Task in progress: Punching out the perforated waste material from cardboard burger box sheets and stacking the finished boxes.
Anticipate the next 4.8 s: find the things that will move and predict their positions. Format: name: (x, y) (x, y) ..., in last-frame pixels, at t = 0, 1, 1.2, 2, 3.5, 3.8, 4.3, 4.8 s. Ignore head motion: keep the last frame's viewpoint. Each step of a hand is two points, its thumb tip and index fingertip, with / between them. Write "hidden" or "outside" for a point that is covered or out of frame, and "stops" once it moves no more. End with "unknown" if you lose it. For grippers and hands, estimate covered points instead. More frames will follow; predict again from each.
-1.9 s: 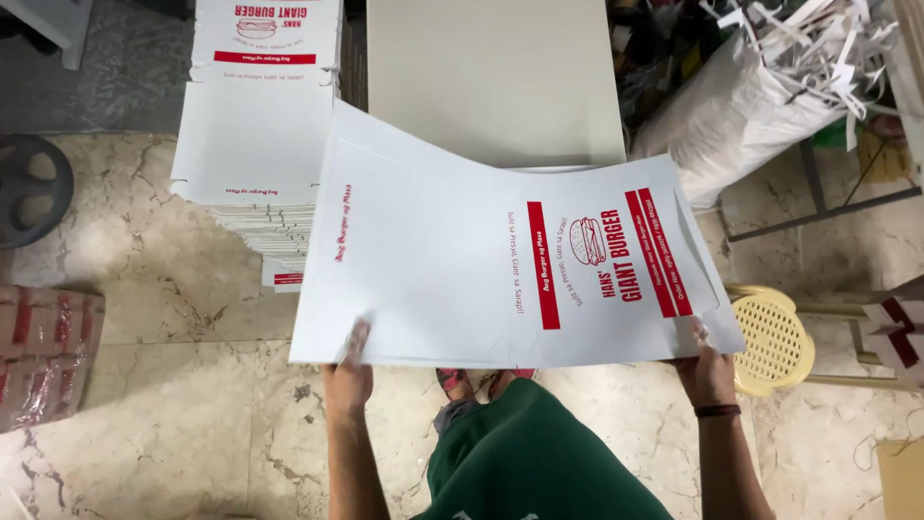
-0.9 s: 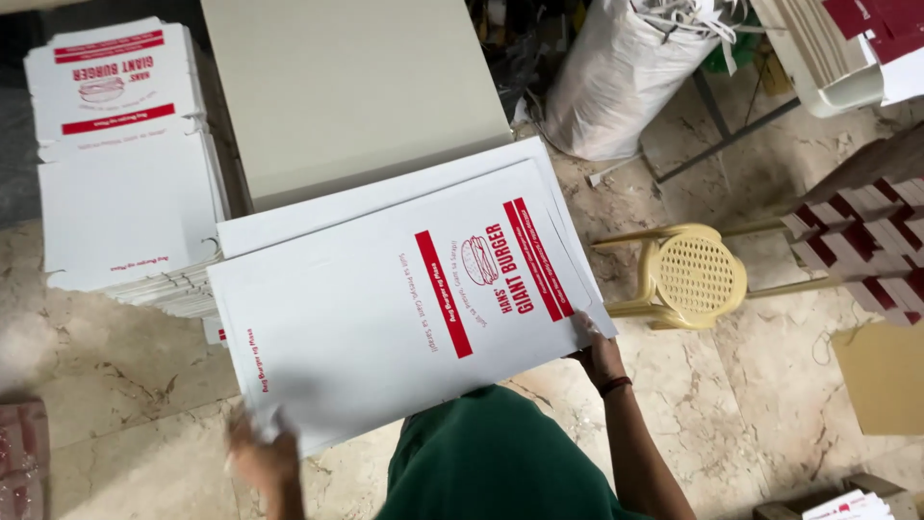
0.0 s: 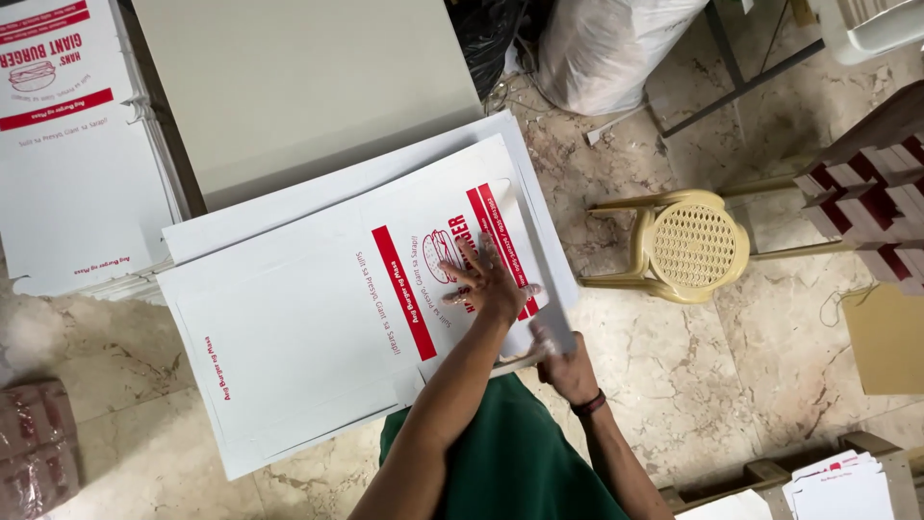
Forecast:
left hand: (533, 293)/(485, 240) (453, 194)/(445, 148) (474, 231)/(460, 169) (489, 264)/(490, 203) (449, 263)/(454, 206) (440, 276)/(462, 236) (380, 374)/(427, 352) (396, 380)/(446, 369)
right hand: (534, 332)/(533, 380) (521, 223)/(536, 244) (521, 225)/(540, 236) (511, 184)/(518, 197) (463, 161)/(472, 157) (492, 187)/(509, 142) (436, 365)/(440, 364) (452, 381)/(451, 385)

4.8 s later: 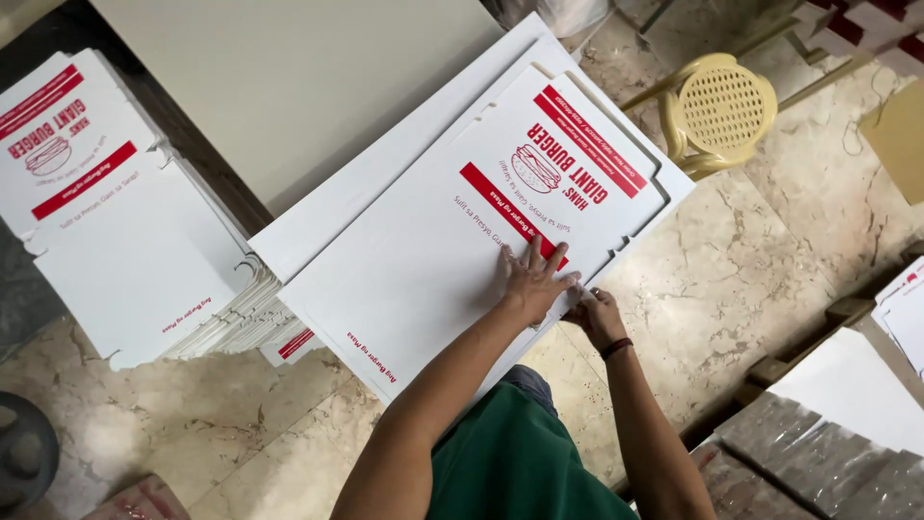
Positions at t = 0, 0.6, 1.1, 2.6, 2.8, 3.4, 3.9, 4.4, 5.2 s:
left hand: (534, 305)/(576, 277) (536, 299)/(579, 274) (527, 319)/(557, 263) (528, 308)/(545, 259) (530, 308)/(546, 257) (522, 308)/(526, 248) (485, 330)/(505, 285) (434, 412)/(447, 342) (412, 397)/(450, 337)
right hand: (576, 295)/(578, 299) (562, 300)/(565, 308) (551, 300)/(556, 302) (550, 293)/(563, 325) (548, 297)/(560, 319) (549, 297)/(561, 328) (568, 320)/(569, 315) (444, 432)/(442, 440) (440, 419)/(442, 437)

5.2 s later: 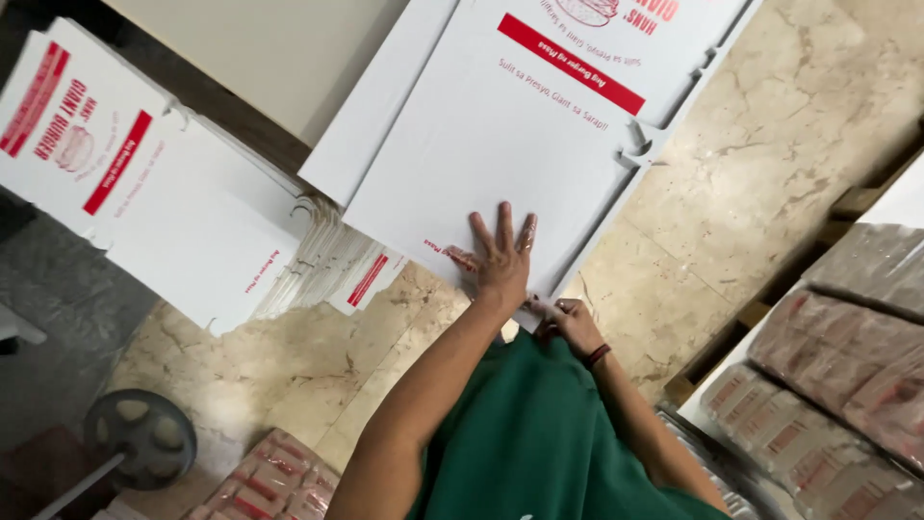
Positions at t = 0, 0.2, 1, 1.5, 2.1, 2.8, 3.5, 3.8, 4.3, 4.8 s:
bunch of white printed burger box sheets: (546, 101) (548, 107) (539, 119) (524, 128) (542, 125) (612, 137) (562, 117) (547, 138) (553, 144) (551, 124)
left hand: (505, 292)/(529, 224) (501, 277)/(528, 225) (504, 274)/(532, 218) (510, 259)/(534, 217) (471, 124)/(429, 80) (534, 126)/(531, 122) (418, 239)/(411, 219) (467, 294)/(433, 273) (527, 289)/(516, 290) (401, 149)/(361, 106)
right hand: (535, 311)/(541, 327) (528, 306)/(537, 340) (524, 311)/(544, 348) (502, 333)/(517, 357) (566, 288)/(563, 287) (685, 254)/(689, 243) outside outside outside outside

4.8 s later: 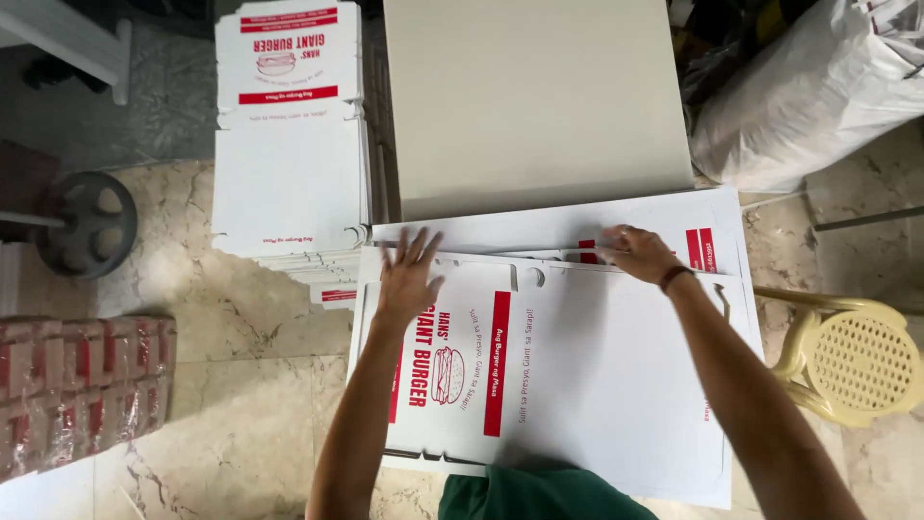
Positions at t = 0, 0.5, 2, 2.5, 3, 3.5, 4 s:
bunch of white printed burger box sheets: (546, 368) (534, 360) (534, 366) (530, 372) (526, 355) stops
left hand: (442, 279)/(444, 233) (453, 311)/(455, 320) (383, 297)/(391, 277) (393, 261)/(393, 251) (589, 366)/(590, 320) (705, 395)/(710, 333) (700, 389)/(711, 334)
right hand: (599, 258)/(603, 236) (564, 254)/(561, 248) (615, 245)/(608, 267) (750, 420)/(747, 410) (730, 367)/(734, 364) (713, 339)/(715, 337) (736, 362)/(734, 375)

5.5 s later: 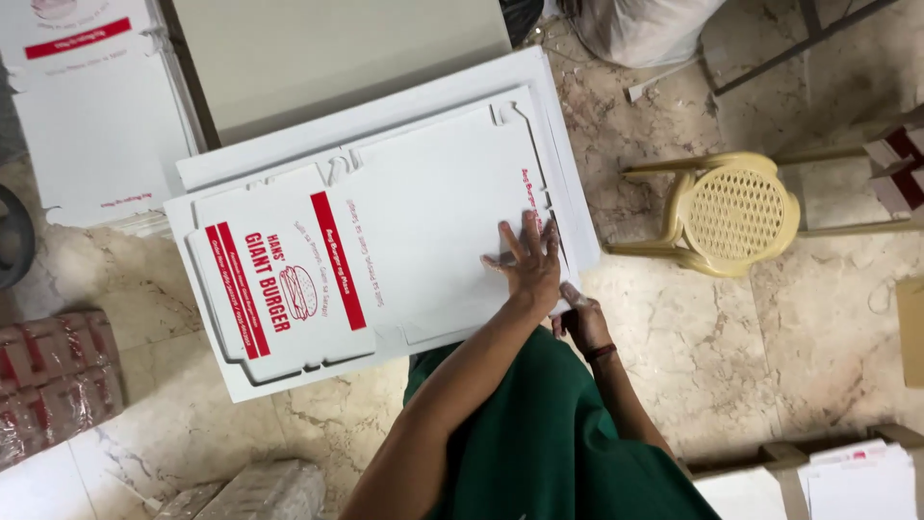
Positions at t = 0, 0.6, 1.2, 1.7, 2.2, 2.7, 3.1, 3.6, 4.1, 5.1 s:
bunch of white printed burger box sheets: (378, 248) (388, 251) (387, 255) (391, 254) (414, 233) (421, 242) (421, 243) (420, 243) (436, 236) (430, 243)
left hand: (550, 288)/(551, 228) (547, 290)/(554, 235) (534, 282)/(555, 230) (516, 284)/(530, 246) (399, 337)/(415, 282) (399, 334)/(422, 280) (395, 330)/(421, 283) (373, 335)/(400, 287) (357, 313)/(339, 269) (238, 375)/(250, 372)
right hand: (563, 287)/(550, 306) (582, 277)/(572, 303) (564, 288)/(560, 308) (586, 288)/(569, 303) (421, 361)/(428, 323) (409, 336)/(410, 370) (421, 341)/(413, 363) (407, 340)/(399, 364) (422, 334)/(423, 342) (596, 250)/(613, 242)

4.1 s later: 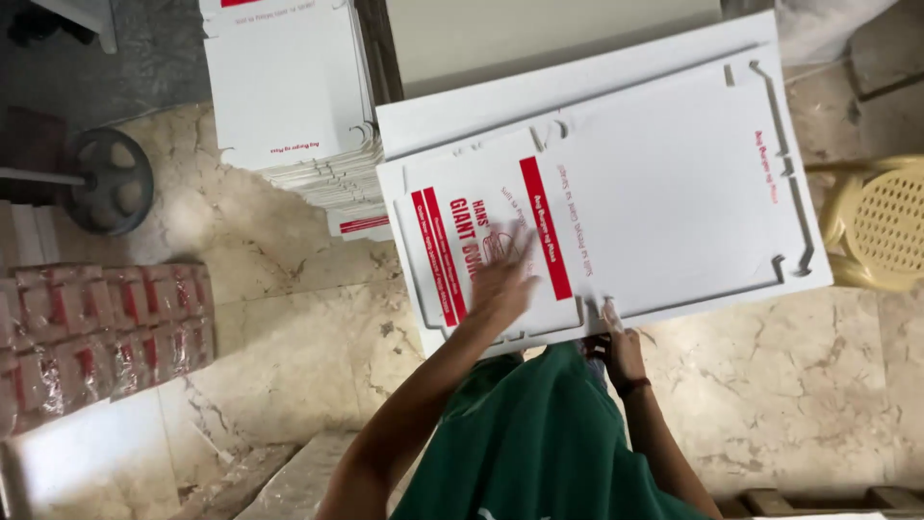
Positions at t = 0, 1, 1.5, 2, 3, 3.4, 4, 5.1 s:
bunch of white printed burger box sheets: (599, 214) (594, 220) (596, 207) (606, 206) (590, 238) stops
white cardboard waste border: hidden (602, 219) (594, 223) (621, 220) outside (637, 39) outside outside
left hand: (539, 276)/(534, 229) (422, 322)/(425, 323) (400, 296)/(397, 293) (410, 283)/(407, 280) (251, 19)/(241, 50) outside (362, 1)/(359, 9) (390, 54)/(385, 53)
right hand: (602, 306)/(591, 317) (815, 236)/(826, 232) unknown

